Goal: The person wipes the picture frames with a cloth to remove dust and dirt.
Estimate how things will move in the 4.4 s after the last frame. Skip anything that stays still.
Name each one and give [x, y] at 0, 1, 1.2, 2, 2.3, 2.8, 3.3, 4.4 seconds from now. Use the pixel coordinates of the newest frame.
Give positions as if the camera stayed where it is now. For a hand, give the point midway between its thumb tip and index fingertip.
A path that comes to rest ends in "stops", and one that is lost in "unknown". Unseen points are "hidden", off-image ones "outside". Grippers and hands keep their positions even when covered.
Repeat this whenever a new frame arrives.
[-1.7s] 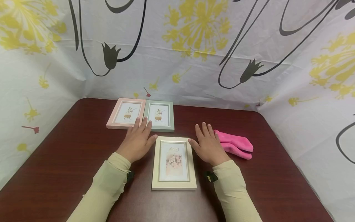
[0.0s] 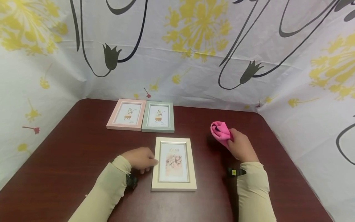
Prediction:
pink cloth: [221, 133] [202, 130] [196, 132] [188, 150] [189, 154] [190, 154] [187, 141] [185, 143]
left hand: [157, 166] [161, 159] [161, 159] [161, 160] [162, 160] [159, 166] stops
right hand: [231, 137] [210, 133] [206, 134] [196, 151] [197, 155] [197, 156] [195, 145] [193, 148]

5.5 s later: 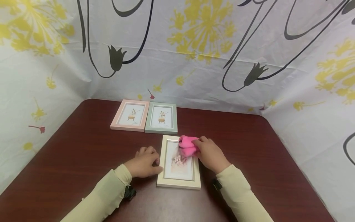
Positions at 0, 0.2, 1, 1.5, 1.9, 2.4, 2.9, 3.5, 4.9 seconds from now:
pink cloth: [188, 146] [190, 143] [189, 162] [188, 142] [183, 141] [170, 142] [185, 140] [170, 139] [169, 152]
right hand: [196, 150] [197, 146] [198, 162] [197, 142] [188, 144] [179, 143] [193, 142] [179, 141] [178, 155]

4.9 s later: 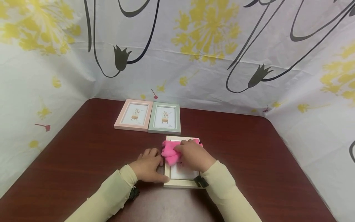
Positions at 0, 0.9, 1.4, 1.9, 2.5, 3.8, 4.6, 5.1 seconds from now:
pink cloth: [172, 152] [171, 151] [168, 141] [172, 165] [171, 144] [171, 146] [180, 167] [178, 177]
right hand: [181, 155] [182, 155] [178, 144] [182, 167] [180, 147] [183, 148] [188, 168] [186, 177]

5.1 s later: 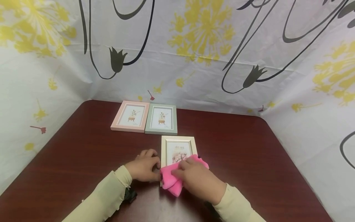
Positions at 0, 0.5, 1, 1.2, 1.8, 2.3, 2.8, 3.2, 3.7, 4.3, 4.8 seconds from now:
pink cloth: [174, 176] [193, 171] [174, 177] [187, 175] [173, 176] [191, 172] [175, 176] [181, 173] [225, 152] [230, 159] [230, 158]
cream picture frame: [180, 160] [179, 160] [180, 160] [180, 161] [179, 160] [180, 161] [179, 160] [180, 160] [180, 160] [181, 163] [189, 161]
left hand: [163, 175] [164, 174] [163, 175] [164, 174] [162, 175] [164, 175] [163, 175] [164, 175] [164, 175] [163, 178] [173, 175]
right hand: [182, 177] [202, 176] [183, 179] [197, 177] [182, 178] [201, 177] [186, 177] [193, 172] [234, 151] [240, 160] [240, 159]

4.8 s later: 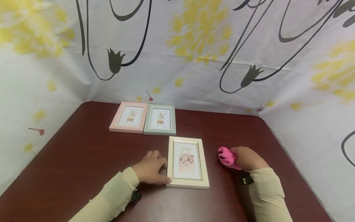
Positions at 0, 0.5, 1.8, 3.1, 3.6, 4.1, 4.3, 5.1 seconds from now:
cream picture frame: [187, 161] [198, 155] [203, 142] [203, 123] stops
green picture frame: [160, 119] [160, 119] [160, 119] [160, 119] [161, 119] [163, 132] [166, 141] [174, 162]
left hand: [171, 175] [183, 172] [187, 157] [189, 133] [147, 129] [152, 148] [153, 159] [155, 181]

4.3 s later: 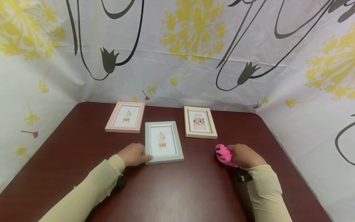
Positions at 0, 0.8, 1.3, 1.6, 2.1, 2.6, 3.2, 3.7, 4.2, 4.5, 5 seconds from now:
pink cloth: [225, 155] [223, 152] [194, 139] [183, 145] [181, 160] [181, 174] [181, 145] [182, 167] [179, 158] [181, 147] [181, 173]
green picture frame: [163, 141] [171, 162] stops
left hand: [150, 160] [152, 181] [154, 176] stops
right hand: [234, 157] [234, 154] [205, 139] [190, 144] [191, 160] [192, 176] [188, 147] [194, 167] [186, 158] [188, 148] [193, 174]

